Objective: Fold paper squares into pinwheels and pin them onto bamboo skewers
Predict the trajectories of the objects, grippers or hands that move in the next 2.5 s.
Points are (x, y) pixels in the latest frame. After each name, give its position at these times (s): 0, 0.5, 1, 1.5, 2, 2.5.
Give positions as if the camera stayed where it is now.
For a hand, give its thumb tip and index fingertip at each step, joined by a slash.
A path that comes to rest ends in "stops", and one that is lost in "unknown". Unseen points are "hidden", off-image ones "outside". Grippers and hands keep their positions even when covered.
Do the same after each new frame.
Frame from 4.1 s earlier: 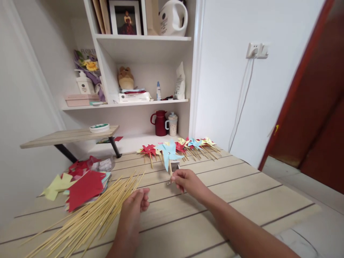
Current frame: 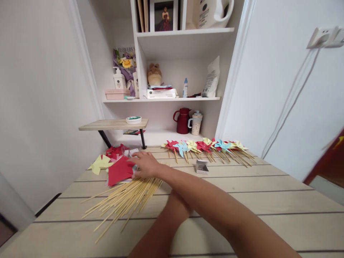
red paper square: (120, 171) (121, 167) (133, 159) (190, 151) (178, 179) (178, 174)
right hand: (132, 177)/(128, 162) (126, 173)/(128, 175) (149, 154)/(150, 159) (199, 158)/(196, 161) (193, 170)/(186, 170) (184, 178)/(183, 163)

